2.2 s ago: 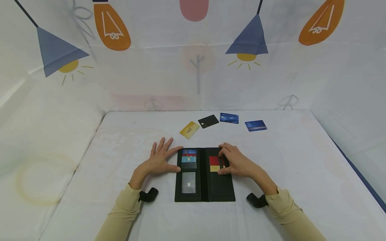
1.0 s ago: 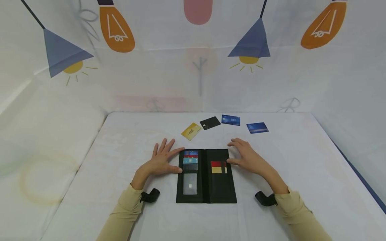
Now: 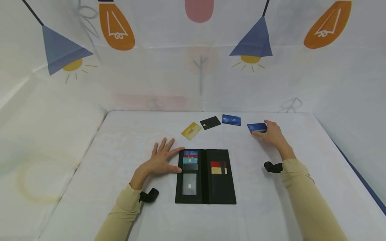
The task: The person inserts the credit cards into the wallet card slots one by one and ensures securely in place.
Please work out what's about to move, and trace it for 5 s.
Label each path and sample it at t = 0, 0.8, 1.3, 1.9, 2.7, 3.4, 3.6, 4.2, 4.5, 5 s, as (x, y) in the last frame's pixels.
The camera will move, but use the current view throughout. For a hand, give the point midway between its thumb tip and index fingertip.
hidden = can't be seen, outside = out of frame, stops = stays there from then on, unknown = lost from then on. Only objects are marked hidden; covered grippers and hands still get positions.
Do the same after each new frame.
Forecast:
dark blue card with stripe: (258, 127) (260, 127) (261, 129) (261, 130) (260, 131) (260, 129) (260, 128) (256, 130) (251, 131) (236, 137)
right hand: (262, 127) (266, 129) (268, 131) (267, 132) (267, 132) (265, 125) (265, 125) (263, 125) (257, 127) (241, 131)

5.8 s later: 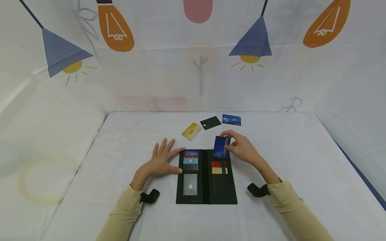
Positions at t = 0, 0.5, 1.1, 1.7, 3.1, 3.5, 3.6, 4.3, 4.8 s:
right hand: (224, 142) (221, 145) (221, 145) (220, 145) (222, 144) (219, 146) (219, 147) (220, 149) (218, 153)

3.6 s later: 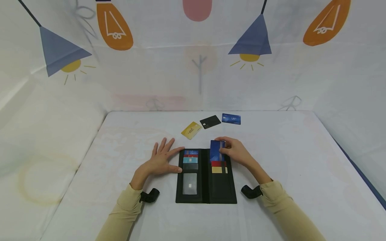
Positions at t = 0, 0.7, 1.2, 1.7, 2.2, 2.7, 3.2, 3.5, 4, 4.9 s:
dark blue card with stripe: (218, 151) (219, 151) (219, 153) (217, 157) (217, 160) hidden hidden hidden (218, 163) (217, 162)
right hand: (219, 146) (220, 148) (217, 152) (216, 162) (216, 171) (217, 175) (217, 176) (218, 176) (217, 178) (218, 181)

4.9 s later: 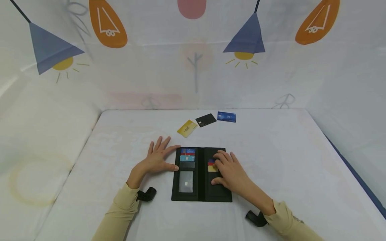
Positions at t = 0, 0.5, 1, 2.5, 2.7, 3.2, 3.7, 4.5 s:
right hand: (215, 178) (214, 176) (217, 157) (230, 115) (228, 114) (225, 115) (224, 117) (230, 118)

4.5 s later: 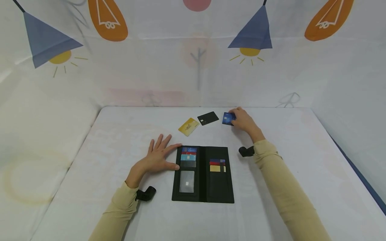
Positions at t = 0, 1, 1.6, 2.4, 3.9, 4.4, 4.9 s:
blue VIP card: (230, 119) (234, 118) (233, 122) (226, 142) (221, 151) stops
right hand: (233, 116) (236, 112) (237, 116) (230, 136) (226, 147) (224, 144) (222, 145)

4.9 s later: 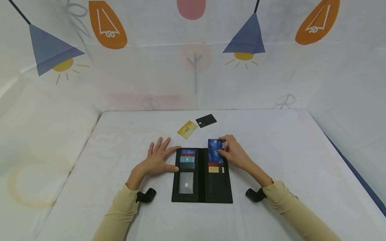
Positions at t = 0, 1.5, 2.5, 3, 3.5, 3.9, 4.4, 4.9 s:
blue VIP card: (215, 151) (215, 156) (214, 158) stops
right hand: (220, 146) (218, 161) (216, 163) (217, 165) (216, 165) (216, 164) (216, 145) (215, 129)

